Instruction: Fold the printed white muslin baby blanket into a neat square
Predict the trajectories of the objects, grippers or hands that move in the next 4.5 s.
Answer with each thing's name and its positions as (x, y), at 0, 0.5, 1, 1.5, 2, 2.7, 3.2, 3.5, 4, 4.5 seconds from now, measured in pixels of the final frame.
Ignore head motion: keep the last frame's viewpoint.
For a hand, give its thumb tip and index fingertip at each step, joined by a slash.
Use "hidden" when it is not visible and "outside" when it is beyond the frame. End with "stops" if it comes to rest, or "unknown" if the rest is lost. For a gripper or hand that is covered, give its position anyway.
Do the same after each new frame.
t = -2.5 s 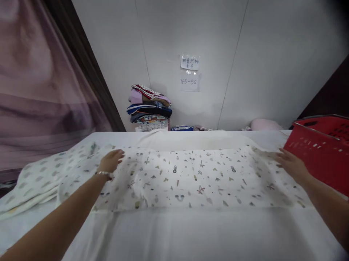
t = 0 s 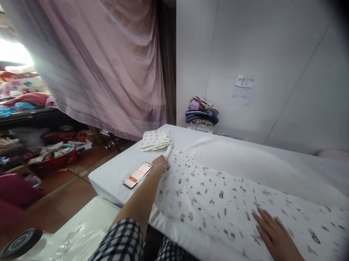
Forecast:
printed white muslin blanket: (240, 203) (247, 203) (243, 198) (263, 205) (279, 219) (276, 210) (266, 217) (262, 221) (261, 223) (262, 226)
left hand: (165, 161)/(164, 159) (218, 202)/(217, 195) unknown
right hand: (258, 232)/(252, 216) (240, 200)/(242, 195) (246, 201)/(244, 194) (239, 197)/(238, 192) (242, 202)/(241, 191) (253, 201)/(248, 199) (234, 194)/(224, 188) (237, 186)/(230, 186) (236, 182)/(238, 184) (237, 180)/(230, 176)

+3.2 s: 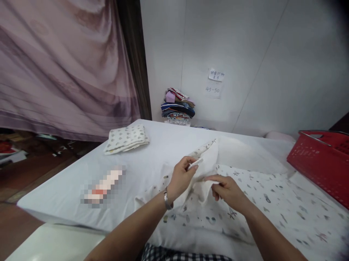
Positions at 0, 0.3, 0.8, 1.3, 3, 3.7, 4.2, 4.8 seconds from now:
printed white muslin blanket: (240, 199) (238, 204) (237, 207) (238, 209) (201, 186) (185, 182) (180, 181) (182, 181)
left hand: (197, 167)/(197, 163) (203, 169)/(204, 168) (209, 172)/(212, 171) (210, 174)/(213, 172) (95, 205)/(112, 193) (97, 199)/(110, 192) (101, 186)/(106, 187) (110, 196)/(113, 182)
right hand: (213, 185)/(204, 180) (215, 177)/(210, 178) (215, 173)/(216, 175) (216, 171)/(209, 168) unknown

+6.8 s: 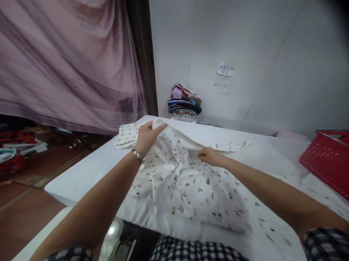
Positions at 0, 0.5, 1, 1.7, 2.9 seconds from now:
printed white muslin blanket: (204, 185) (204, 183) (198, 177) (197, 171) (231, 187)
left hand: (164, 126)/(162, 127) (158, 115)/(154, 117) unknown
right hand: (200, 156)/(199, 159) (206, 164)/(202, 163) (205, 149)/(205, 150) (208, 142)/(206, 143) (235, 158)/(234, 158)

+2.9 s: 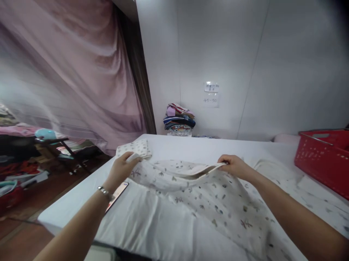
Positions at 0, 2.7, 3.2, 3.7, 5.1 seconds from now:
printed white muslin blanket: (218, 197) hidden (213, 202) (215, 200) (216, 200)

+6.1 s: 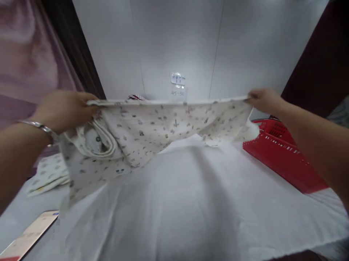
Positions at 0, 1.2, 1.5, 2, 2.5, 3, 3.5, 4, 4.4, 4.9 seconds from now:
printed white muslin blanket: (158, 129) (170, 173) (172, 175) (174, 175) (173, 174) (169, 173) (168, 173) (168, 173) stops
right hand: (248, 96)/(251, 100) (208, 179)/(204, 173) (222, 177)/(219, 173) (194, 204)/(197, 198) (219, 201)/(212, 199) (207, 173)/(203, 173) (206, 174)/(203, 170) (211, 179)/(209, 173) (219, 179)/(219, 173) (225, 177)/(224, 177)

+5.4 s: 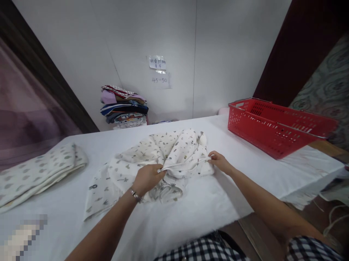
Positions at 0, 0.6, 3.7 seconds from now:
printed white muslin blanket: (157, 163) (157, 163) (172, 172)
left hand: (165, 170)/(163, 174) (165, 170)/(162, 174) (99, 121)/(93, 121)

